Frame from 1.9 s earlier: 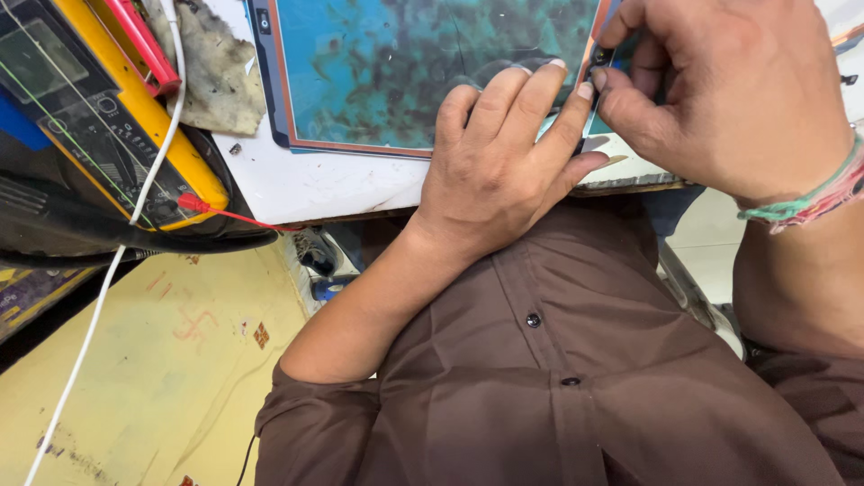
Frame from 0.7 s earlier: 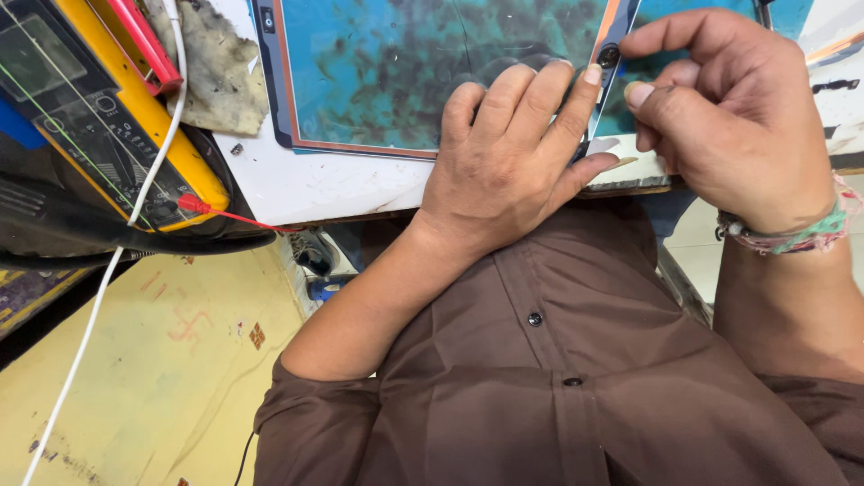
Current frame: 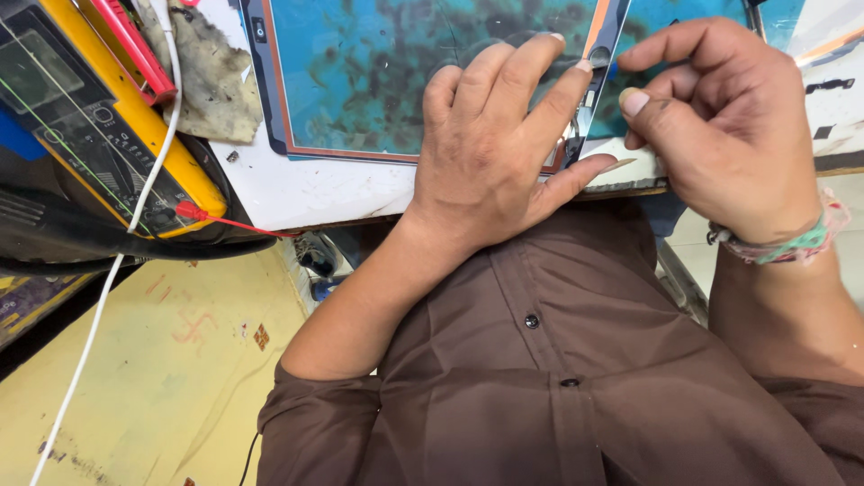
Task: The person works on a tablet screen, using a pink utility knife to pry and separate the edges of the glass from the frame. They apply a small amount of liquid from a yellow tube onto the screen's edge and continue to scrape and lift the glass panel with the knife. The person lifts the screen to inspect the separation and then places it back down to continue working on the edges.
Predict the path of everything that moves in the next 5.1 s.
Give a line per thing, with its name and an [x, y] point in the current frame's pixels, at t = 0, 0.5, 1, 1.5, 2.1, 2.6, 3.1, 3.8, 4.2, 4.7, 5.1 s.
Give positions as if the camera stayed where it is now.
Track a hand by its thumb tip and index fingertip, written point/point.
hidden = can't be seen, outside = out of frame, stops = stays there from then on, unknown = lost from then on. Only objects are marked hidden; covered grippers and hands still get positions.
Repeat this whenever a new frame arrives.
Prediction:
pink utility knife: hidden hidden hidden hidden hidden hidden hidden outside [775, 46] [683, 66] [663, 99]
round home button with flex cable: [594, 69] [593, 74] [587, 78] [582, 82] [581, 78] stops
left hand: [606, 161]/[580, 64] [588, 158]/[571, 70] [584, 154]/[573, 63] [586, 153]/[564, 68] [580, 151]/[572, 68] [584, 147]/[565, 73] [585, 149]/[566, 76] [593, 145]/[563, 70] stops
right hand: [628, 96]/[632, 58] [621, 110]/[614, 83] [619, 109]/[605, 81] [618, 112]/[604, 83] [616, 110]/[603, 79] [675, 75]/[685, 59] [743, 44]/[746, 7] outside [744, 76]/[771, 26] [674, 77]/[671, 52] [631, 91]/[632, 71]

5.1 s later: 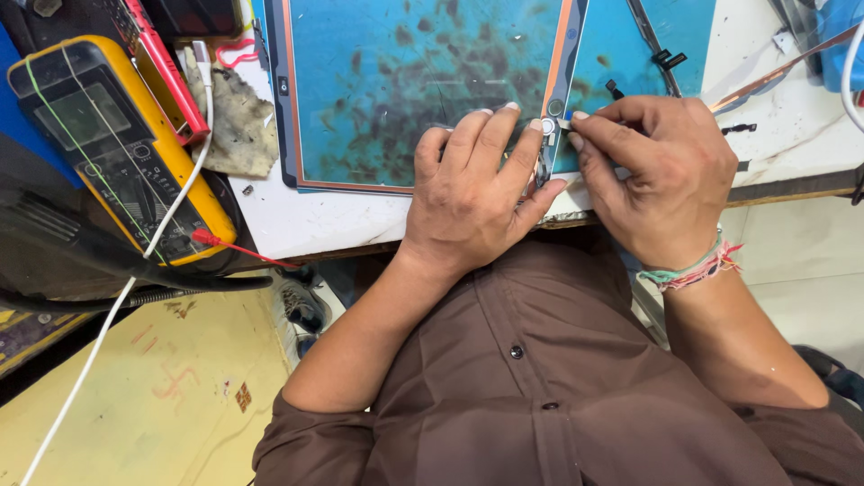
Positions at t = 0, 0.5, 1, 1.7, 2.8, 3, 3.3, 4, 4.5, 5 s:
pink utility knife: [607, 143] [608, 143] [612, 145] [615, 143] [612, 139] [611, 139] [613, 138] [609, 137] [610, 129] [654, 109]
thin black ring gasket: [556, 107] [556, 107] [556, 107] [556, 107] [556, 107] [556, 107] [556, 107] [553, 112] [553, 112] [610, 68]
right hand: [583, 137]/[582, 122] [585, 141]/[582, 124] [584, 138]/[585, 123] [585, 137]/[588, 127] [581, 130]/[584, 124] [581, 129]/[585, 123] [584, 131]/[587, 124] [585, 133]/[583, 122] [582, 124]/[583, 112] [621, 87]/[629, 74]

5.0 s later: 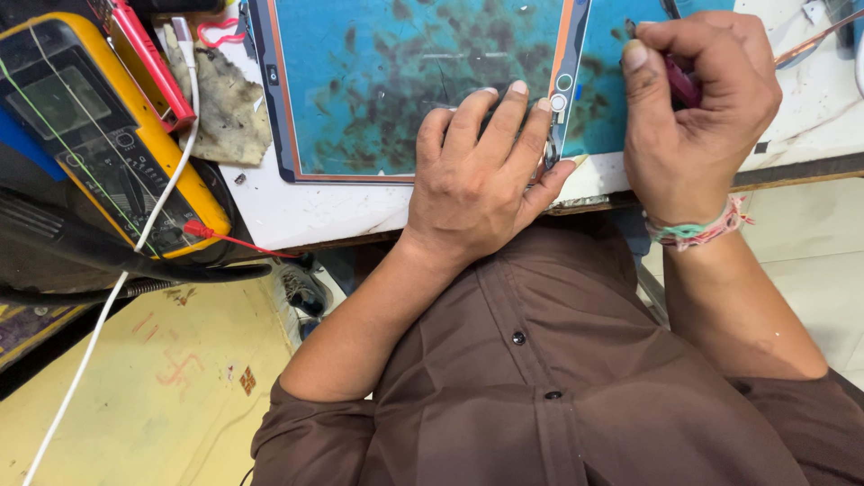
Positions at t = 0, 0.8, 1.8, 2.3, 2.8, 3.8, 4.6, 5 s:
pink utility knife: [678, 78] [772, 52] [722, 19] stops
small black button bracket: [632, 59] [632, 59] [650, 63] hidden hidden [575, 62] [580, 75] [579, 63]
round home button with flex cable: [558, 103] [575, 77] stops
left hand: [568, 158]/[539, 100] [584, 174]/[553, 89] [586, 180]/[557, 66] [589, 178]/[551, 94] [585, 179]/[551, 107] [581, 173]/[554, 105] stops
right hand: [641, 54]/[649, 40] [740, 68]/[750, 41] [656, 87]/[671, 72] [643, 95]/[642, 77] [599, 75]/[609, 58] [599, 64]/[598, 56] [608, 77]/[592, 56] [603, 68]/[605, 46]

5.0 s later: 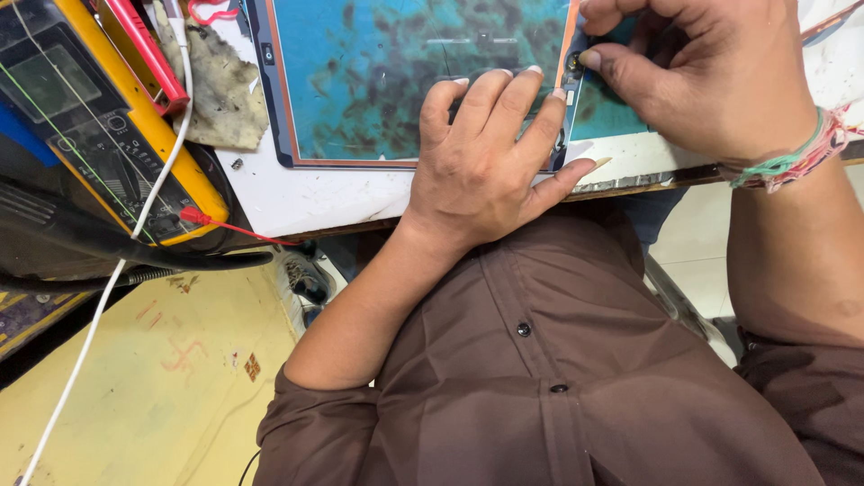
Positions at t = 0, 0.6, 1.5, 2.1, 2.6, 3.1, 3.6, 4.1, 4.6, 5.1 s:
small black button bracket: [578, 47] [591, 60] [578, 65] [577, 63] [576, 61] [577, 65] stops
right hand: [605, 54]/[606, 30] [607, 38]/[618, 10] [607, 46]/[612, 40] [607, 50]/[606, 47] [610, 42]/[606, 40] [619, 58]/[612, 39] [595, 60]/[608, 43] [602, 57]/[609, 44] [599, 56]/[600, 47] [597, 60]/[600, 45]

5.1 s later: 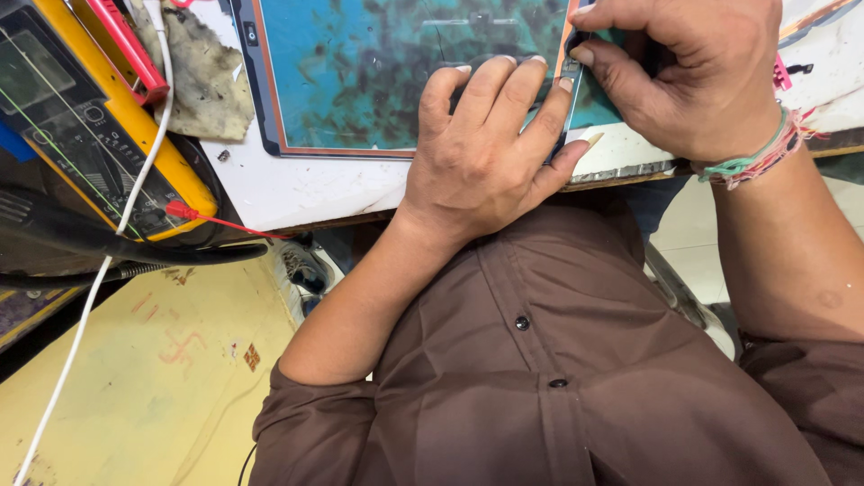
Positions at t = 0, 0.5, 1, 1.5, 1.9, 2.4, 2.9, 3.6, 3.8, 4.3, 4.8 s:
tablet glass panel with orange-taped border: [413, 46] [413, 46] [413, 46] [413, 46] [413, 46] [413, 46] [413, 46] [389, 32] [389, 34] outside outside
small black button bracket: [572, 51] [572, 51] [574, 45] [574, 45] [576, 43] [574, 42] [564, 45] [555, 47] [574, 54] hidden hidden
left hand: [572, 142]/[554, 86] [572, 143]/[553, 87] [570, 140]/[556, 77] [573, 138]/[557, 78] [573, 136]/[554, 74] [571, 135]/[555, 75] [501, 184]/[457, 76] [487, 146]/[497, 97] [484, 168]/[516, 128] unknown
right hand: [595, 43]/[598, 26] [587, 44]/[595, 30] [609, 16]/[618, 15] [600, 22]/[611, 21] [604, 7]/[620, 15] [606, 19]/[612, 21] [639, 60]/[640, 41] [619, 197]/[565, 144] [599, 224]/[620, 143] unknown

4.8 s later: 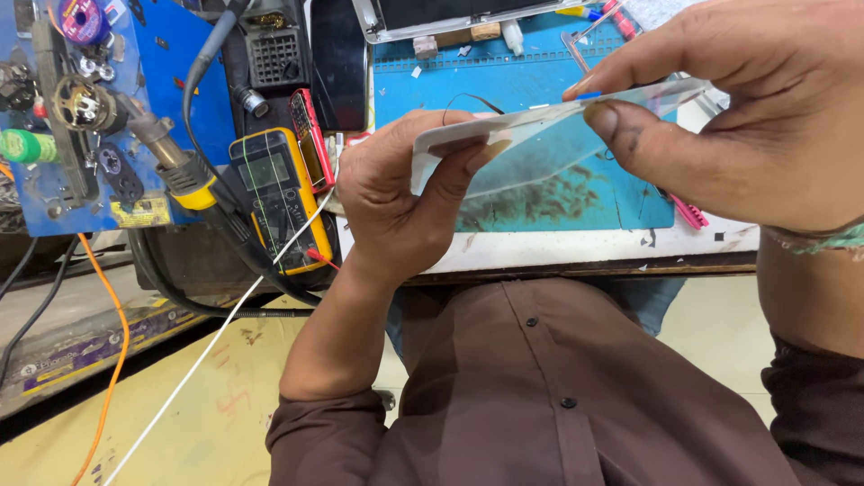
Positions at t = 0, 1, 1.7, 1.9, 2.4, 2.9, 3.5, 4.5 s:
tablet glass panel with orange-taped border: [540, 138] [544, 146] [500, 180] [483, 184] [485, 182] [491, 175] stops
pink utility knife: [686, 211] [686, 211] [686, 211] [650, 174] [644, 171] [650, 162] hidden hidden
small yellow and blue tube: [579, 12] hidden hidden hidden hidden hidden [569, 9] [582, 49]
small black button bracket: hidden hidden [612, 192] [581, 193] [580, 191] [586, 180] stops
left hand: [483, 151]/[479, 132] [490, 161]/[486, 141] [566, 247]/[580, 220] [540, 243]/[554, 218] [543, 265]/[558, 202] [566, 263]/[551, 211] [538, 238]/[535, 212] [528, 235]/[527, 213]
right hand: [607, 109]/[599, 83] [608, 116]/[594, 100] [673, 169]/[686, 156] [663, 196]/[668, 186] [657, 182]/[653, 162] [675, 174]/[676, 160] [570, 22]/[585, 21] [576, 65]/[580, 48]

